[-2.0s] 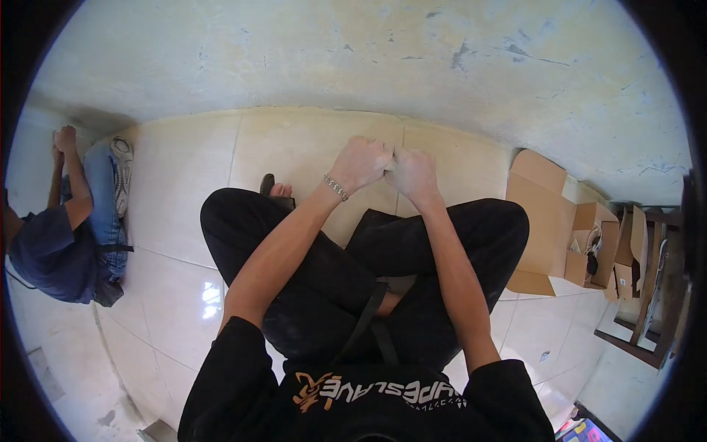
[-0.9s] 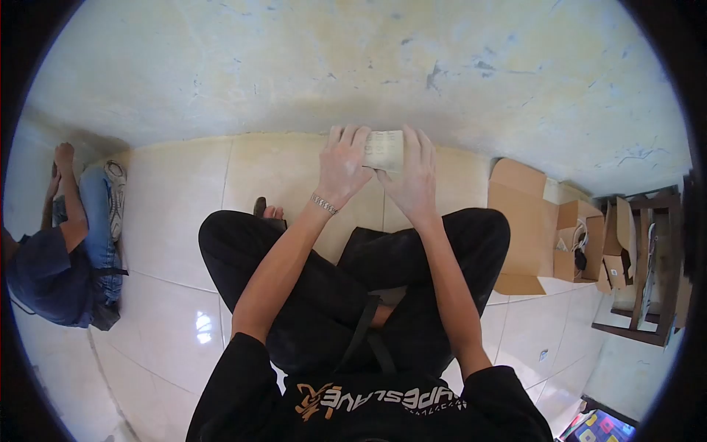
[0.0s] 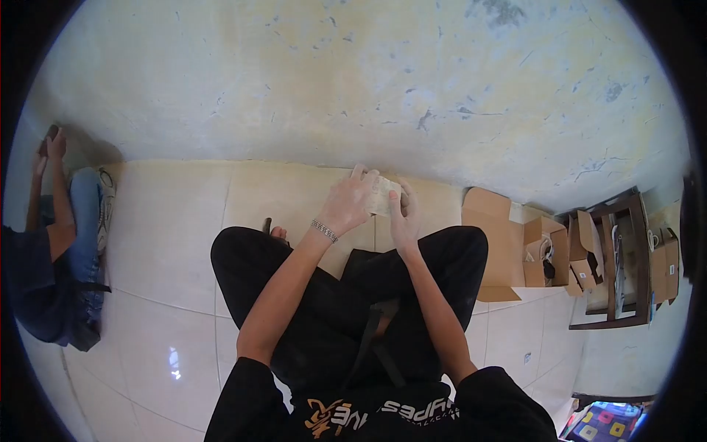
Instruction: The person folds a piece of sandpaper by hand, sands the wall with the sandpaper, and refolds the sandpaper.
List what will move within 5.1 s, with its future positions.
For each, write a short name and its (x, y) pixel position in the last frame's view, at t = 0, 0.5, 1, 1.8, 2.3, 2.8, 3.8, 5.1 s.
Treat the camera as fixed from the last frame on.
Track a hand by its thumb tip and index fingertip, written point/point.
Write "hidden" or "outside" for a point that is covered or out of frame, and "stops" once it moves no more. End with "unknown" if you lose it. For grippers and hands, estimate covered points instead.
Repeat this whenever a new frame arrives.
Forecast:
maroon sandpaper with pale backing: (382, 196) (401, 180) (400, 183) (390, 182) (385, 184) (520, 37) (557, 10) outside
left hand: (372, 206)/(374, 173) (380, 173)/(386, 177) (390, 184)/(394, 190) (385, 178)/(383, 177) (378, 168)/(377, 179) (373, 160)/(378, 178) (370, 160)/(379, 179) (352, 151)/(362, 164)
right hand: (390, 193)/(396, 182) (421, 185)/(410, 178) (412, 182)/(396, 177) (394, 186)/(381, 188) (401, 191)/(404, 173) (511, 53)/(527, 30) (540, 21)/(557, 7) (534, 0)/outside

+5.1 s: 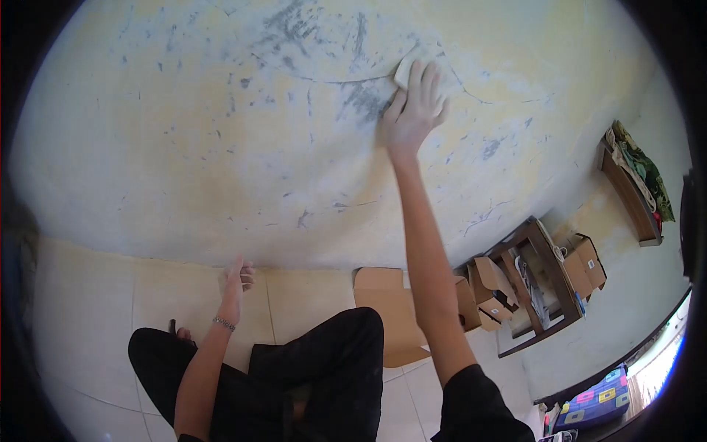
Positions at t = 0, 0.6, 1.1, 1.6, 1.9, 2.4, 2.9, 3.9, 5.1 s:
maroon sandpaper with pale backing: (412, 73) (398, 100) (417, 76) (413, 86) (367, 160) (398, 123) (420, 93) (424, 85) (407, 120)
left hand: (239, 256)/(249, 266) (244, 260)/(249, 268) (249, 258)/(251, 267) stops
right hand: (403, 91)/(419, 64) (382, 112)/(407, 93) (398, 91)/(422, 70) (395, 104)/(418, 82) (362, 164)/(380, 143) (386, 132)/(408, 113) (402, 106)/(427, 87) (407, 104)/(426, 82) (395, 127)/(413, 105)

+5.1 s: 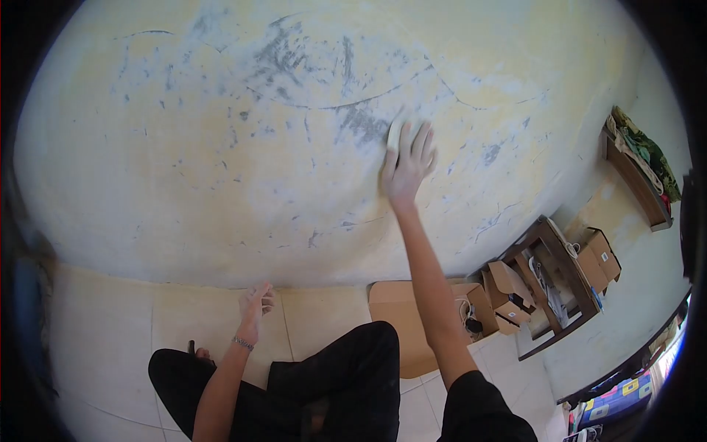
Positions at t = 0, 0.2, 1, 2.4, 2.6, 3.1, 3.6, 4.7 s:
maroon sandpaper with pale backing: (403, 136) (400, 145) (414, 105) (398, 149) (416, 84) (417, 93) (411, 108) hidden
right hand: (393, 145)/(408, 121) (391, 151)/(405, 127) (402, 123)/(415, 97) (390, 155)/(407, 131) (398, 107)/(422, 84) (392, 111)/(423, 88) (382, 126)/(419, 101) unknown

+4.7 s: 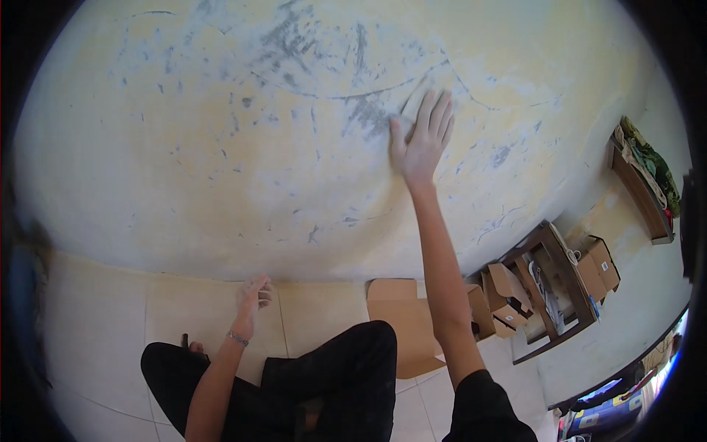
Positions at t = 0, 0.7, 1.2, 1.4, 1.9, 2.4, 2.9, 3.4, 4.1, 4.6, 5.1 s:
maroon sandpaper with pale backing: hidden (424, 97) (427, 105) (400, 167) (421, 111) (429, 93) (400, 155) (386, 183) (372, 182) (319, 302) (319, 302)

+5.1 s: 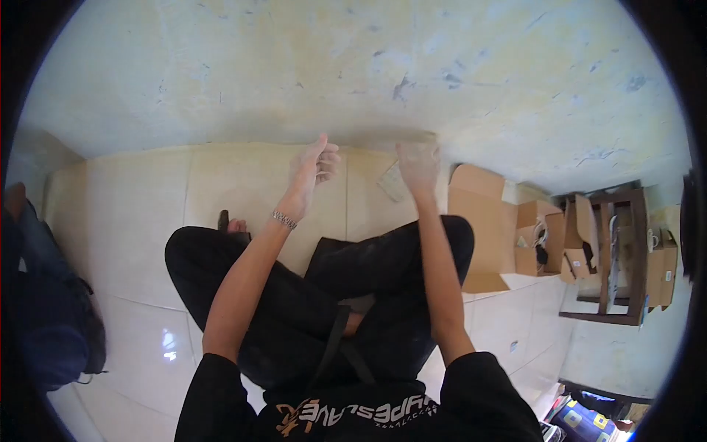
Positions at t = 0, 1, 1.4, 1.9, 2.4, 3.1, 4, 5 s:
maroon sandpaper with pale backing: (395, 181) (354, 160) (356, 150) (343, 146) (347, 148) (354, 139) (354, 153) (342, 165)
left hand: (322, 136)/(335, 150) (350, 164)/(343, 151) (343, 156)/(346, 143) (329, 158)/(329, 145) (336, 155)/(337, 144) (335, 153)/(329, 145) (349, 162)/(333, 144) (340, 146)/(337, 142)
right hand: (402, 150)/(433, 140) (374, 147)/(371, 142) (372, 136)/(374, 129) (356, 150)/(372, 125) (363, 146)/(372, 125) (369, 135)/(372, 122) (356, 142)/(345, 138) (353, 146)/(349, 138)

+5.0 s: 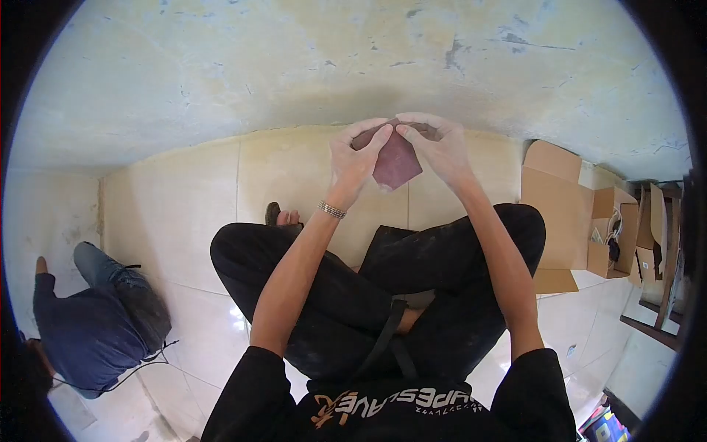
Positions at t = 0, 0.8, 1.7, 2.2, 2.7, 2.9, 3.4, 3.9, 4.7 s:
maroon sandpaper with pale backing: (390, 154) (389, 154) (397, 160) (395, 157) (390, 152) (392, 152) (385, 147) (385, 143) (383, 140)
left hand: (389, 129)/(386, 124) (393, 136)/(392, 127) (393, 133)/(391, 125) (392, 131)/(389, 124) (383, 126)/(380, 117) (383, 126)/(382, 118) (375, 120)/(371, 111) (373, 116)/(368, 106) (371, 114)/(366, 106)
right hand: (404, 127)/(399, 118) (410, 127)/(409, 124) (412, 125)/(410, 123) (417, 122)/(416, 121) (423, 112)/(417, 117) (426, 112)/(417, 116) (449, 100)/(446, 102) (428, 112)/(422, 109) (438, 96)/(430, 105)

